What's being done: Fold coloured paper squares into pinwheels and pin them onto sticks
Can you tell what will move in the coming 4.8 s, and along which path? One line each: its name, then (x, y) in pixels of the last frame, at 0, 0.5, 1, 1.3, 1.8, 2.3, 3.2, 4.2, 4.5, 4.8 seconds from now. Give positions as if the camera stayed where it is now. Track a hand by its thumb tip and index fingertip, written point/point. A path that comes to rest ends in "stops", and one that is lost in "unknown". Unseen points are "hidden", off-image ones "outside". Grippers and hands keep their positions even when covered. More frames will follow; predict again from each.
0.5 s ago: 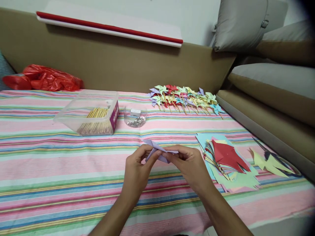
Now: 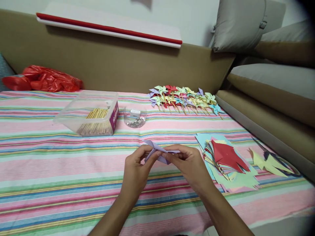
purple paper pinwheel: (161, 151) (162, 151) (161, 152) (161, 152) (164, 164) (164, 166) (165, 170) (167, 183) stops
left hand: (159, 152)/(159, 155) (160, 152)/(159, 155) (159, 152)/(159, 155) (159, 152)/(159, 156) (153, 164)/(164, 162) (155, 170)/(164, 162) (155, 177)/(166, 169) (156, 188)/(162, 183) (157, 186)/(166, 183) (152, 188)/(166, 179)
right hand: (162, 154)/(161, 151) (163, 154)/(161, 151) (162, 154)/(160, 152) (162, 154)/(160, 151) (173, 162)/(166, 158) (174, 163)/(167, 161) (175, 164)/(166, 165) (182, 185)/(168, 178) (183, 186)/(166, 179) (182, 181)/(168, 177)

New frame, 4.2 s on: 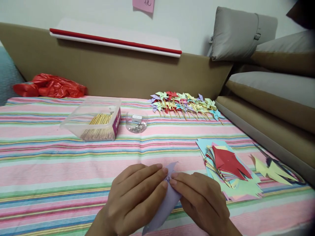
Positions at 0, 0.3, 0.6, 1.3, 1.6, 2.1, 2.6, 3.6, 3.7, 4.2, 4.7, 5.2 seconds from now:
purple paper pinwheel: (168, 189) (169, 189) (169, 188) (168, 162) (177, 140) (169, 135) (172, 134) (169, 134) (170, 133) (192, 127) (193, 125) (194, 128)
wooden stick: hidden hidden hidden hidden hidden hidden hidden hidden hidden (153, 134) (154, 142) (161, 150)
left hand: (159, 194)/(164, 189) (159, 192)/(167, 189) (154, 194)/(167, 185) (165, 163)/(168, 161) (134, 139)/(144, 139) (119, 136)/(125, 137) (100, 104)/(95, 107) (102, 119)/(98, 117) (101, 110)/(97, 108) (155, 129)/(158, 137) (154, 137)/(159, 144) (162, 142)/(165, 144)
right hand: (184, 191)/(169, 184) (184, 192)/(168, 185) (183, 187)/(170, 183) (173, 161)/(170, 161) (180, 142)/(178, 144) (169, 136)/(169, 138) (173, 134)/(173, 135) (171, 135)/(168, 136) (172, 134)/(169, 135) (190, 128)/(190, 131) (192, 128)/(188, 131) (195, 131)/(191, 135)

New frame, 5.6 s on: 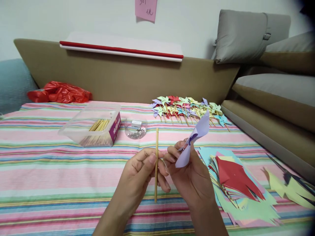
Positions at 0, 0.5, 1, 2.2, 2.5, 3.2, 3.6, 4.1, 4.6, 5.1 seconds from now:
purple paper pinwheel: (191, 141) (190, 141) (189, 140) (168, 173) (164, 176) stops
wooden stick: (157, 165) (155, 164) (156, 163) (160, 160) (158, 162) (155, 163) stops
left hand: (156, 154)/(164, 158) (154, 151)/(162, 155) (152, 150)/(160, 159) (155, 164)/(161, 166) (151, 167)/(155, 165) (149, 167)/(157, 164) (148, 165)/(157, 165) (154, 166)/(158, 168) (152, 167)/(156, 169) (151, 167)/(155, 169)
right hand: (189, 142)/(188, 149) (189, 142)/(185, 148) (188, 143)/(183, 150) (169, 166)/(168, 167) (170, 168)/(167, 170) (172, 168)/(167, 171) (173, 172)/(169, 174) (170, 168)/(168, 171) (173, 168)/(168, 167) (167, 173)/(164, 172)

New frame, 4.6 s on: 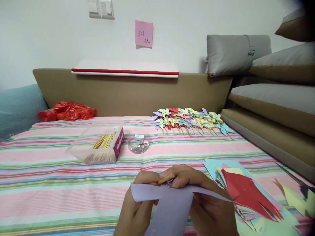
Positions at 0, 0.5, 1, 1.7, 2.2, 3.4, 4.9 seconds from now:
purple paper pinwheel: (172, 195) (171, 195) (170, 194) (170, 195) (171, 194) (176, 159) (135, 138)
wooden stick: (160, 182) (160, 182) (158, 182) (156, 184) (156, 185) (161, 177) (137, 157)
left hand: (158, 185)/(162, 188) (157, 186)/(161, 188) (149, 185)/(158, 185) (150, 189)/(158, 188) (151, 187)/(157, 191) (163, 181)/(169, 193) (144, 159)/(147, 161)
right hand: (178, 188)/(173, 187) (173, 192)/(170, 191) (175, 187)/(171, 192) (174, 189)/(170, 194) (169, 189)/(169, 192) (175, 161)/(173, 156) (141, 180)/(143, 189)

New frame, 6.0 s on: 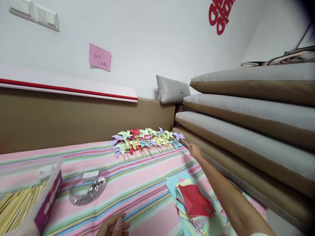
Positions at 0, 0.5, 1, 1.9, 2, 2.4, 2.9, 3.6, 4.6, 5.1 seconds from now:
purple paper pinwheel: (178, 136) (178, 146) stops
wooden stick: (186, 142) (182, 153) stops
red paper square: (195, 200) (195, 200) (195, 200) (195, 204) (196, 205) (194, 203) (194, 200) (177, 185) (119, 227) (115, 223)
right hand: (187, 149)/(189, 147) (183, 154)/(185, 152) (191, 198)/(185, 187) (199, 221)/(186, 195) (198, 219)/(186, 193) (200, 207)/(190, 197) (198, 202)/(188, 197) (185, 177)/(175, 178) (137, 209)/(141, 193) (144, 214)/(136, 208)

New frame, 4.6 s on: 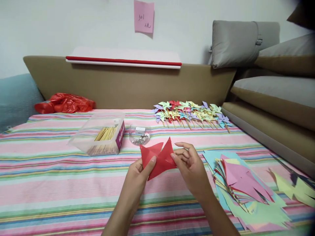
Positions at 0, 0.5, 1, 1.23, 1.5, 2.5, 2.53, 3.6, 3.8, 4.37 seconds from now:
red paper square: (158, 159) (155, 155) (155, 151) (158, 151) (159, 151) (159, 152) (159, 152) (164, 168) (165, 161) (171, 153)
left hand: (158, 157)/(163, 158) (155, 155)/(155, 150) (156, 156)/(154, 154) (159, 157)/(157, 155) (162, 158)/(161, 159) (162, 158)/(164, 154) (162, 157)/(163, 154) (166, 172)/(164, 161) (164, 165)/(160, 152) (165, 160)/(167, 158)
right hand: (172, 153)/(175, 145) (178, 159)/(171, 152) (165, 162)/(162, 164) (168, 158)/(166, 161) (167, 158)/(166, 162) (165, 160)/(165, 164) (165, 159)/(166, 164) (166, 165)/(161, 166) (167, 158)/(163, 159) (174, 152)/(169, 153)

